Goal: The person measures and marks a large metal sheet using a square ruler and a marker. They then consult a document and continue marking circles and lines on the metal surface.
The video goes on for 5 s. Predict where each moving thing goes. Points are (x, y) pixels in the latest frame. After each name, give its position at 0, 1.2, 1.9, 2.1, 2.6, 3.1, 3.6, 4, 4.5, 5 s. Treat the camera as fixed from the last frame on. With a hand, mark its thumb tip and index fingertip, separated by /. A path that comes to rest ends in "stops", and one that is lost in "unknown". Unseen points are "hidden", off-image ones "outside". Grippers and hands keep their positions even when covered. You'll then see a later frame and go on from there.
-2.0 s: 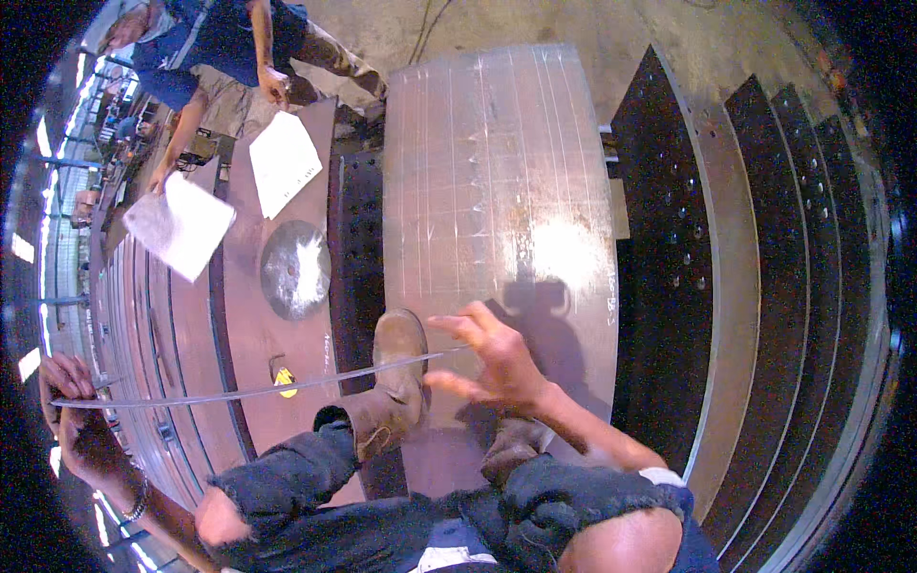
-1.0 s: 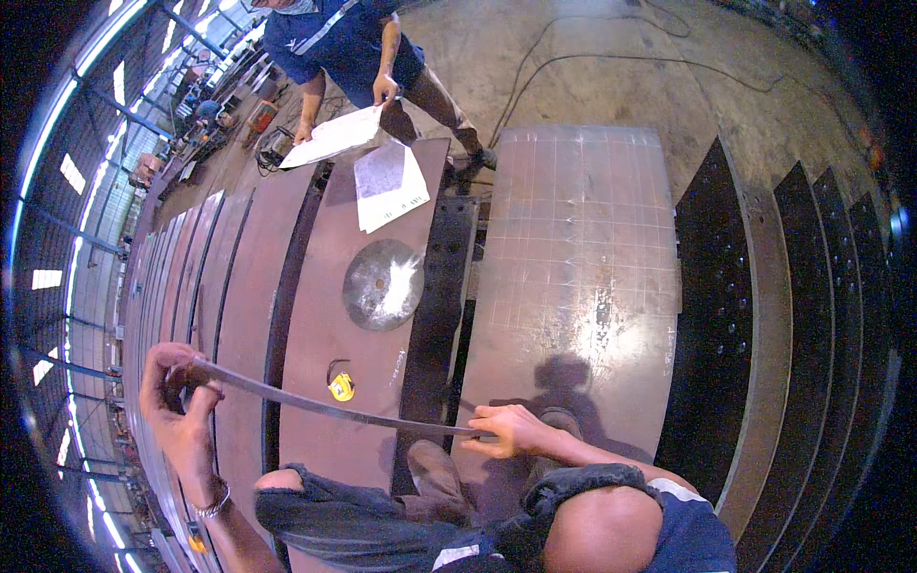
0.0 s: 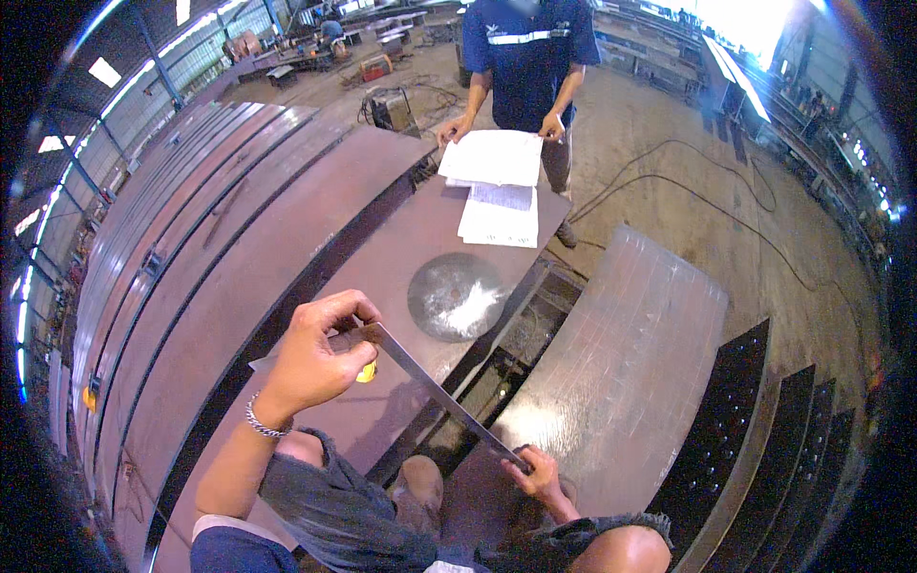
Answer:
L-shaped steel square ruler: (437, 393) (401, 379) (406, 399) stops
stained drawing sheet with green marks: (500, 213) (500, 213) (500, 213) (500, 213) (499, 212) (474, 224) (428, 196) (562, 262) (612, 315) (614, 311)
left hand: (367, 346)/(369, 330) (328, 307)/(325, 292) (359, 271)/(349, 262) (434, 236)/(414, 226) (476, 240)/(451, 229) (433, 229)/(434, 231) (362, 205)/(362, 187) (475, 290)/(470, 253) (538, 324)/(538, 296) (538, 317)/(539, 298)
right hand: (505, 464)/(517, 461) (506, 467)/(506, 457) (546, 443)/(548, 438) (556, 440)/(556, 436) (577, 449)/(578, 444) (573, 461)/(575, 458) (573, 416)/(571, 418) (602, 351)/(587, 341) (630, 384)/(625, 368) (631, 384)/(626, 368)

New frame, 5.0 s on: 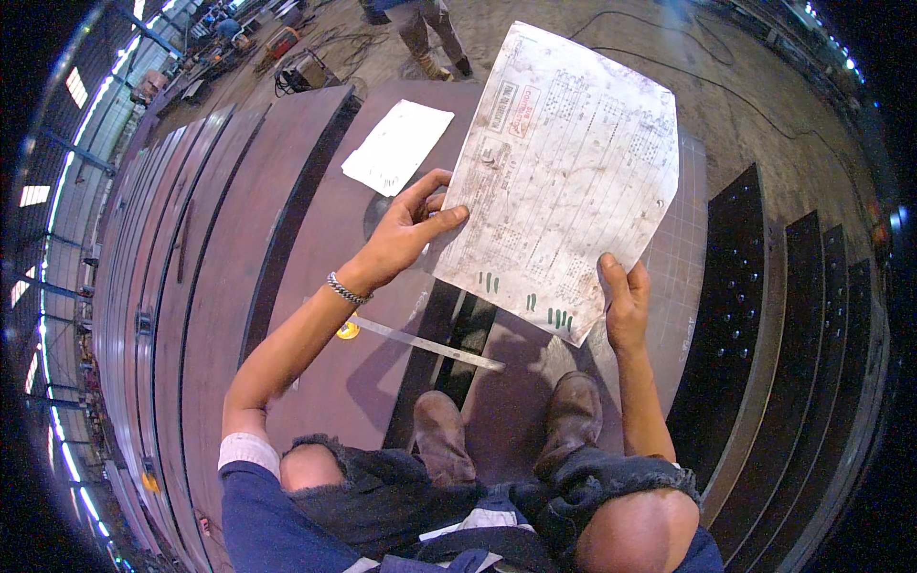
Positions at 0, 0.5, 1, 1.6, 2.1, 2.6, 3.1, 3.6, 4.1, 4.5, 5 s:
stained drawing sheet with green marks: (559, 179) (555, 183) (499, 231) (475, 225) (473, 224) (471, 223) (472, 223) (468, 223) (468, 221) (468, 220) (477, 218)
left hand: (467, 212)/(466, 191) (462, 213)/(461, 190) (438, 237)/(435, 221) (422, 229)/(422, 215) (416, 226)/(413, 216) (419, 225)/(416, 213) (419, 225)/(418, 213) (415, 224)/(414, 211) (413, 221)/(411, 210) (414, 222)/(412, 208) (429, 223)/(427, 212)
right hand: (608, 258)/(598, 241) (602, 259)/(591, 243) (559, 308)/(554, 302) (557, 368)/(562, 352) (619, 365)/(625, 349) (641, 374)/(656, 339) (641, 367)/(653, 339) (642, 371)/(658, 341) (635, 371)/(654, 342) (649, 376)/(669, 349) (619, 365)/(624, 361)

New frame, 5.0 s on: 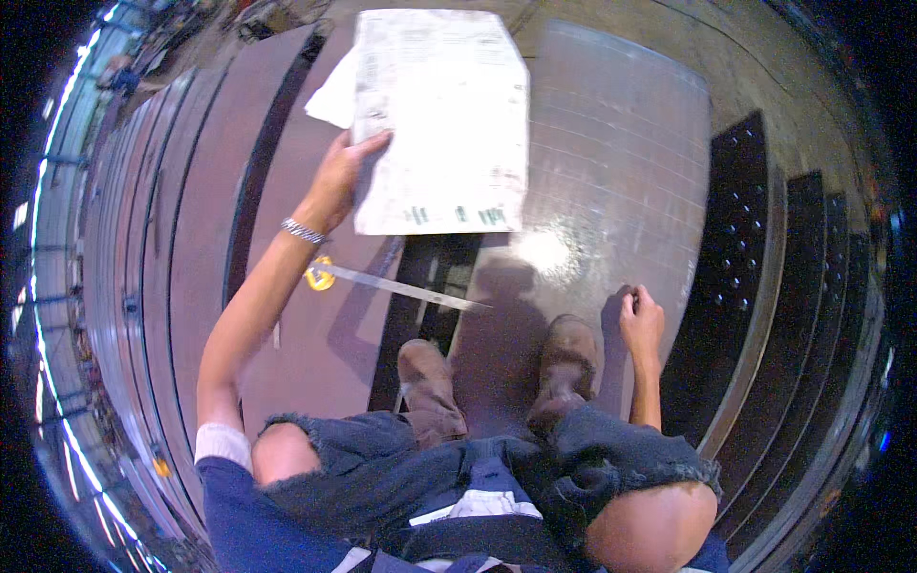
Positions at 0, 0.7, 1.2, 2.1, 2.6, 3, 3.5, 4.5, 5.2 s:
stained drawing sheet with green marks: (441, 122) (456, 116) (484, 124) (486, 120) (482, 120) (480, 121) stops
left hand: (387, 135)/(389, 128) (395, 128)/(402, 120) (414, 127)/(424, 123) (432, 107)/(439, 117) (425, 105)/(434, 114) (422, 107)/(429, 118) stops
right hand: (627, 297)/(632, 293) (576, 322)/(593, 315) (594, 132)/(577, 137) (588, 108)/(577, 118) (578, 134)/(572, 141) stops

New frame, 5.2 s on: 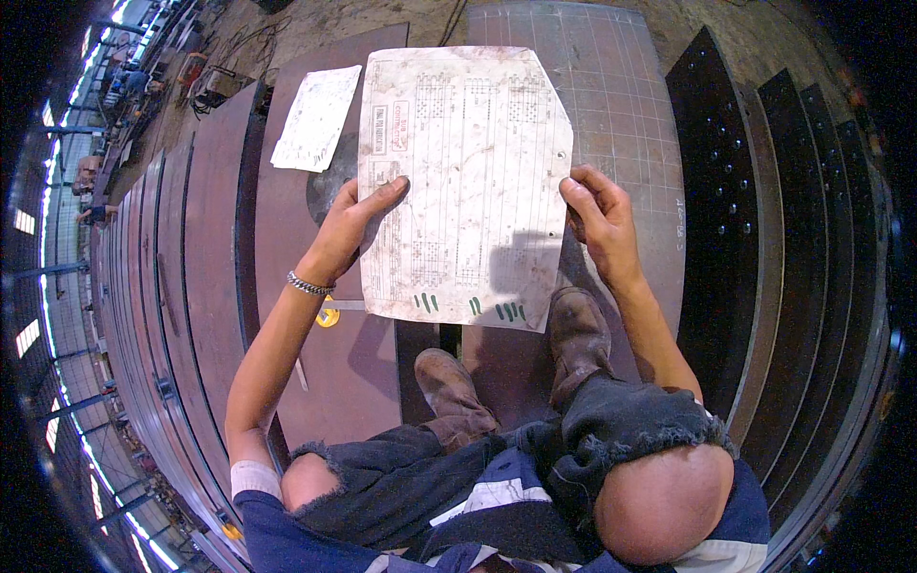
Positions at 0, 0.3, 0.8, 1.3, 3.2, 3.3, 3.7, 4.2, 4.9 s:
left hand: (399, 181)/(403, 181) (400, 183)/(406, 182) (402, 184)/(408, 185) (400, 201)/(404, 192) (399, 225)/(401, 195) stops

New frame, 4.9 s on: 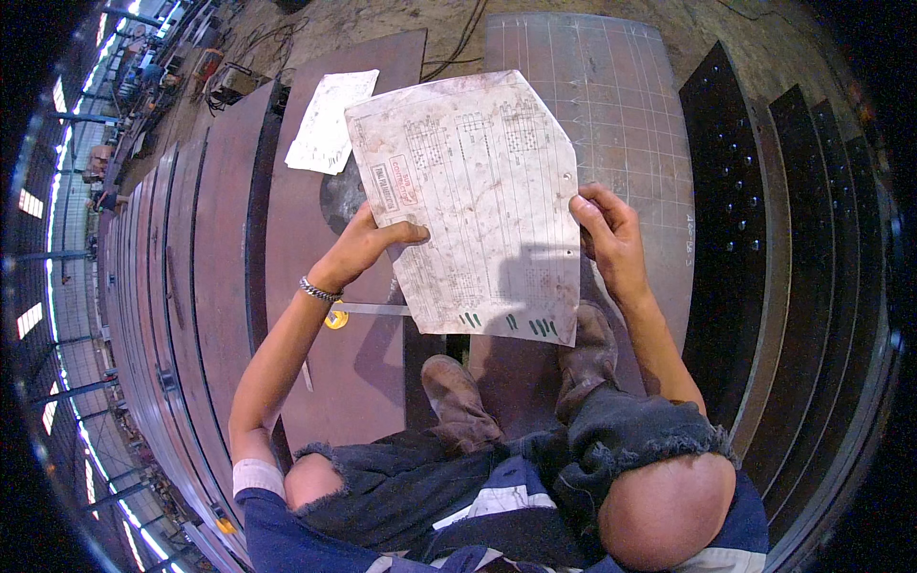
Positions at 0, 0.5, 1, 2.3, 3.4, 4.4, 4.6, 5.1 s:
stained drawing sheet with green marks: (473, 203) (474, 204) (475, 207) (475, 207) (478, 209) (479, 210) (478, 210) (394, 206)
left hand: (422, 233)/(424, 207) (423, 234)/(427, 208) (425, 233)/(427, 205) (425, 235)/(427, 207) (426, 235)/(429, 205) (428, 234)/(429, 205) (429, 234)/(428, 205) (359, 223)/(355, 203)
right hand: (575, 200)/(568, 205) (576, 202)/(568, 204) (576, 205)/(569, 209) (577, 203)/(570, 210) (576, 206)/(569, 210) (578, 205)/(569, 211) (578, 205)/(570, 213) (600, 230)/(592, 216)

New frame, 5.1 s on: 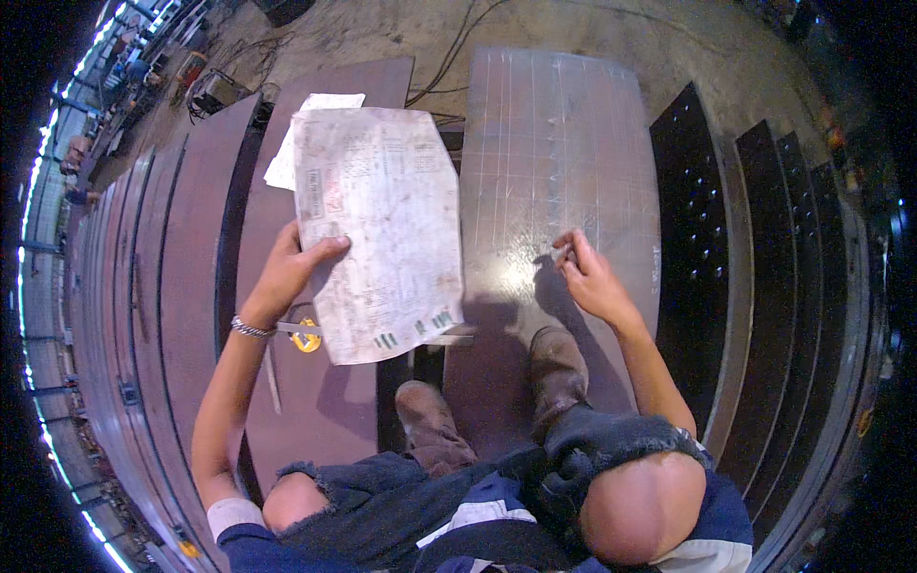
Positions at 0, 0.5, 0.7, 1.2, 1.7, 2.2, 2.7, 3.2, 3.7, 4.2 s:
stained drawing sheet with green marks: (380, 229) (353, 214) (378, 207) (391, 213) (375, 235) (359, 257) (365, 221) (414, 164) (440, 176) (457, 201)
small chalk marker: (559, 255) (695, 206) (692, 191) (687, 166) (599, 117) (573, 90) (567, 94) (570, 94) (535, 177) hidden
left hand: (347, 243)/(341, 224) (322, 262)/(316, 244) (343, 266)/(325, 246) (344, 261)/(315, 243) (322, 272)/(289, 255) (311, 295)/(277, 287) (320, 267)/(294, 257) (372, 204)/(347, 197) (402, 196)/(386, 195) (419, 216)/(404, 207)
right hand: (569, 259)/(562, 246) (700, 211)/(699, 205) (736, 200)/(735, 187) (673, 171)/(676, 167) (591, 121)/(595, 119) (567, 97)/(573, 97) (566, 100)/(569, 95) (566, 100)/(570, 97) (539, 172)/(545, 173) (534, 165)/(532, 170)

